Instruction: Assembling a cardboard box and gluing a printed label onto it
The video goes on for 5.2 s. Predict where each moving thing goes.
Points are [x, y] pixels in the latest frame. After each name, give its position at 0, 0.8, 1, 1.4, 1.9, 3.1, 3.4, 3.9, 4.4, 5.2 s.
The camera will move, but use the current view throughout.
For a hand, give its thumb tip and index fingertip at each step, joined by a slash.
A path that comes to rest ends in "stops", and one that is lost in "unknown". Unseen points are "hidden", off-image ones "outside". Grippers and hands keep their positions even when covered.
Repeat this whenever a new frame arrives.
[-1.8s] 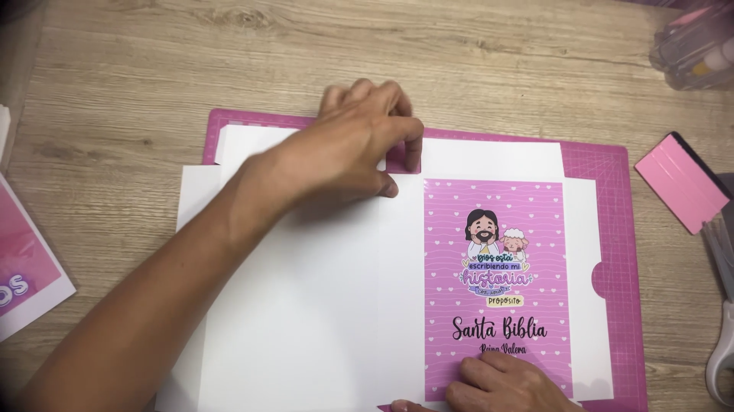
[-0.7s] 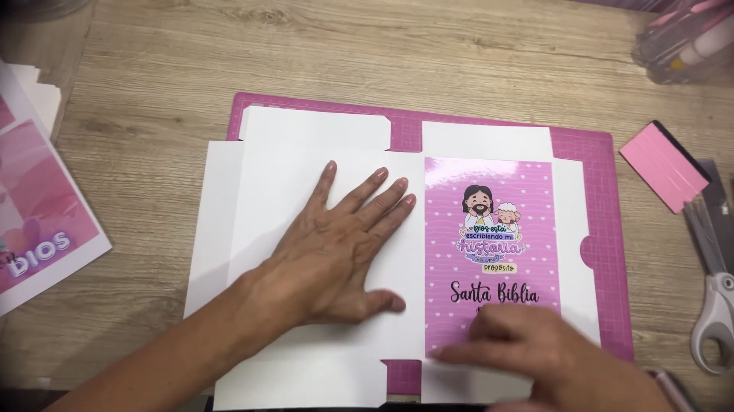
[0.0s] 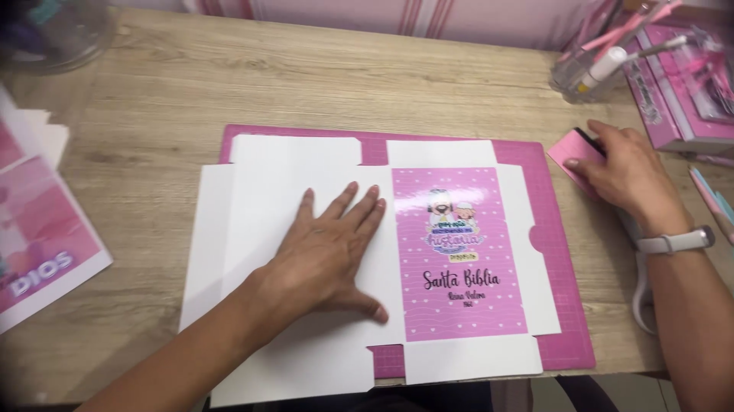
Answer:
pink squeegee with black edge: [577, 157] [388, 180] [384, 188] [384, 242] [394, 317] [526, 315] [464, 294] [383, 178] [381, 224] [399, 371]
left hand: [387, 319]/[384, 199] [380, 297]/[361, 184] [380, 298]/[361, 185] [381, 311]/[365, 181] [382, 322]/[368, 185] [382, 360]/[378, 207] [362, 264]/[369, 198] [361, 270]/[364, 177] [360, 270]/[363, 183] [365, 267]/[364, 173]
right hand: [569, 163]/[591, 121] [401, 188]/[393, 176] [394, 195]/[390, 184] [394, 244]/[385, 236] [415, 311]/[392, 302] [520, 323]/[515, 301] [462, 304]/[446, 287] [408, 179]/[390, 179] [399, 224]/[392, 229] [425, 374]/[396, 353]

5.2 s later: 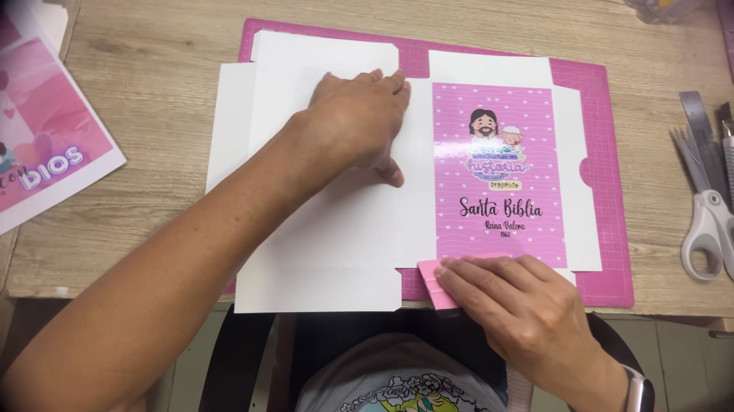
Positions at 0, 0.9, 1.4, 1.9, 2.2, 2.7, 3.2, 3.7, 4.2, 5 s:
white cardboard box blank with pink label: [411, 174] [411, 174] [411, 174] [411, 174] [411, 174] [411, 174] [411, 174] [411, 174] [412, 177] [414, 156]
pink squeegee with black edge: [445, 283] [428, 89] [435, 240] [456, 307] [653, 177] [646, 168] [654, 171] stops
left hand: [400, 189]/[404, 84] [392, 187]/[400, 77] [398, 186]/[409, 85] [406, 181]/[422, 95] [435, 183]/[420, 93] [416, 333]/[437, 259] [373, 338]/[386, 311] [365, 327]/[372, 295] [379, 286]/[376, 252] [364, 276]/[359, 265]
right hand: [472, 289]/[438, 268] [446, 89]/[431, 92] [461, 235]/[436, 232] [479, 318]/[453, 301] [658, 170]/[701, 124] [665, 159]/[699, 132] [617, 219]/[618, 179] [596, 291]/[588, 272] [625, 219]/[648, 163] [612, 206]/[594, 153]

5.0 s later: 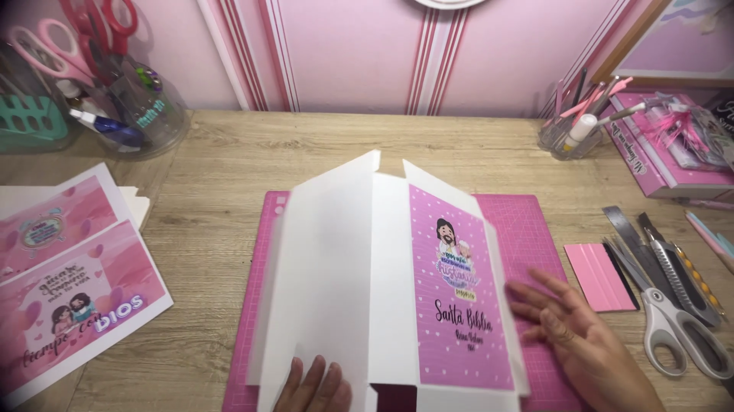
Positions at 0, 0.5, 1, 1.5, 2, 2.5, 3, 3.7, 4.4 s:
white cardboard box blank with pink label: [392, 280] [407, 264] [422, 298] [403, 295] [396, 300] [396, 282] [391, 286] [392, 288] [394, 296]
left hand: [356, 395]/[348, 384] [303, 350]/[292, 308] [338, 328]/[336, 293] [351, 321]/[341, 272] [325, 332]/[339, 290] [357, 340]/[337, 294] [327, 376]/[322, 353] [319, 386]/[320, 354] outside/[315, 350]
right hand: [544, 316]/[527, 271] [541, 293]/[535, 254] [512, 305]/[503, 270] [479, 297]/[514, 235] [411, 277]/[402, 257] [344, 268]/[321, 248] [363, 206]/[350, 176] [352, 245]/[333, 221] [475, 360]/[453, 353]

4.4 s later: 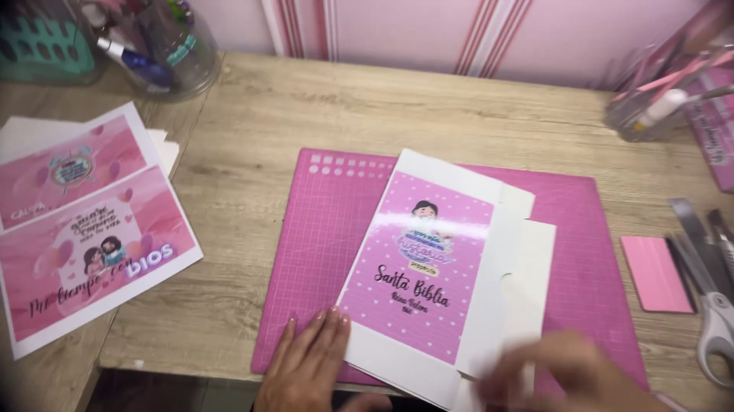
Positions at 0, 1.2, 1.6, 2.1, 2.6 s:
white cardboard box blank with pink label: [430, 272] [438, 266] [375, 244] [396, 237] [430, 244]
left hand: [387, 397]/[345, 320] [344, 369]/[346, 317] [271, 321]/[257, 298] [257, 257]/[252, 234] [340, 194]/[318, 153]
right hand: [520, 351]/[494, 340] [558, 277]/[547, 237] [539, 266]/[558, 219] [584, 304]/[586, 273] [558, 400]/[552, 371]

